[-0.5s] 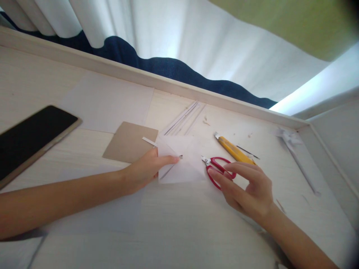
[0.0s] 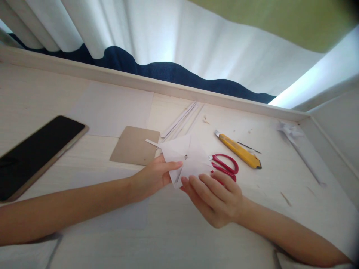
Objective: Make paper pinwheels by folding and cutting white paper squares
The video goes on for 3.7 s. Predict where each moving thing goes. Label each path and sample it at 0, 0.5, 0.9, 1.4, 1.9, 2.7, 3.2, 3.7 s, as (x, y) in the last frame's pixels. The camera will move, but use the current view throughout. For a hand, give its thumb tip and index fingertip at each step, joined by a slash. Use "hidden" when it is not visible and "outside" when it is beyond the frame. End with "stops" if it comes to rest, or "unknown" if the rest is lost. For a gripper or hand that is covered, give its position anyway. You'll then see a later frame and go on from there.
white paper pinwheel square: (186, 158) (190, 163) (189, 170) (190, 168) (189, 166) (191, 165) (195, 165) (200, 165)
right hand: (189, 197)/(185, 188) (208, 199)/(202, 194) (219, 194)/(212, 188) (219, 191)/(214, 190) (192, 197)/(188, 189) (201, 192)/(200, 183) (192, 201)/(198, 176) (203, 202)/(191, 188)

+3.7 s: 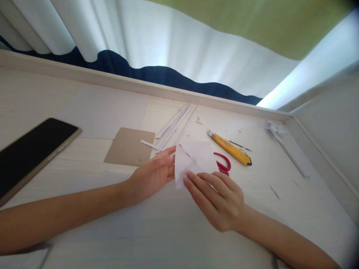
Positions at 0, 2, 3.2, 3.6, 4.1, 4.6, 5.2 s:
white paper pinwheel square: (194, 162) (178, 180) (180, 173) stops
left hand: (177, 159)/(188, 149) (176, 203)/(171, 198) (172, 194)/(177, 190) (173, 194)/(178, 186) stops
right hand: (197, 198)/(186, 185) (182, 208)/(179, 192) (186, 215)/(182, 201) (187, 210)/(182, 198) (188, 204)/(182, 196) (189, 204)/(183, 196) (189, 202)/(183, 195)

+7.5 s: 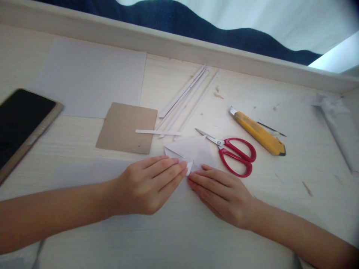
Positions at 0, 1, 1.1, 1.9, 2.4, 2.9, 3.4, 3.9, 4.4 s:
left hand: (173, 186)/(187, 175) (175, 183)/(187, 174) (175, 182)/(187, 173) (181, 181)/(187, 173) (180, 181)/(186, 173) (182, 195)/(188, 173) (176, 217)/(187, 175) (176, 220)/(185, 176) (173, 225)/(184, 177)
right hand: (200, 194)/(190, 188) (199, 195)/(189, 189) (200, 195)/(191, 189) (198, 193)/(195, 177) (197, 191)/(193, 174) (198, 192)/(195, 177) (208, 191)/(200, 178) (231, 199)/(214, 184) (198, 223)/(185, 198)

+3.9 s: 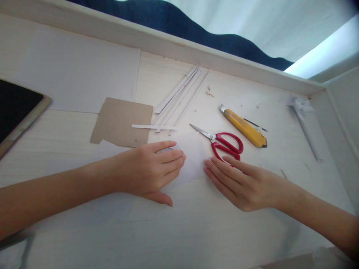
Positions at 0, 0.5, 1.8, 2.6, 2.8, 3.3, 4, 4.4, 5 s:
left hand: (175, 207)/(181, 168) (171, 213)/(180, 169) (172, 212)/(181, 168) (172, 212)/(183, 165) (172, 211)/(182, 165) (173, 209)/(183, 165) (174, 208)/(182, 168) (175, 215)/(180, 171) (176, 212)/(181, 171)
right hand: (223, 185)/(208, 174) (194, 208)/(182, 189) (197, 166)/(190, 165) (196, 183)/(192, 168) (195, 182)/(192, 166) (193, 181)/(191, 163) (192, 180)/(190, 161) (198, 184)/(195, 157) (201, 185)/(190, 167)

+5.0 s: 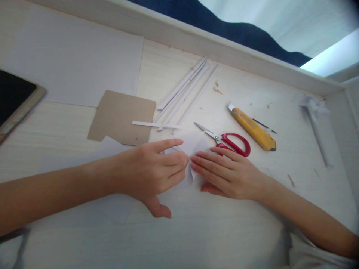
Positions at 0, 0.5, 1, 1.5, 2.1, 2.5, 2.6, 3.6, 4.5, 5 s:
left hand: (176, 217)/(183, 173) (171, 229)/(187, 174) (169, 228)/(186, 174) (171, 219)/(187, 172) (172, 209)/(185, 175) (172, 209)/(187, 172) (172, 209)/(187, 172) (172, 211)/(187, 171) (172, 214)/(185, 174) (171, 218)/(183, 175)
right hand: (203, 188)/(192, 168) (194, 209)/(192, 170) (182, 227)/(192, 170) (217, 171)/(221, 161) (210, 168)/(219, 157) (215, 171)/(215, 159) (217, 174)/(214, 160) (203, 183)/(194, 174) (202, 181)/(193, 174) (201, 180)/(192, 174)

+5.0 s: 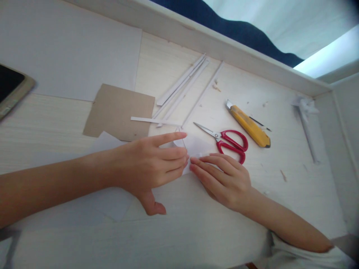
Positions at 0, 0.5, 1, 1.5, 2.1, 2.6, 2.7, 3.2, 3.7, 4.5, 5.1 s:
left hand: (171, 213)/(183, 171) (169, 215)/(181, 172) (167, 216)/(181, 170) (167, 215)/(180, 171) (168, 215)/(182, 169) (168, 216)/(181, 172) (168, 216)/(181, 172) (169, 216)/(183, 169) (169, 219)/(180, 170) (169, 218)/(181, 171) (191, 166)/(193, 158)
right hand: (200, 176)/(191, 170) (197, 136)/(189, 128) (191, 143)/(187, 132) (190, 141)/(188, 133) (202, 161)/(194, 157) (202, 170)/(193, 156) (202, 171)/(193, 158) (199, 171)/(190, 158) (199, 169)/(190, 158) (200, 170)/(190, 159) (200, 174)/(192, 162)

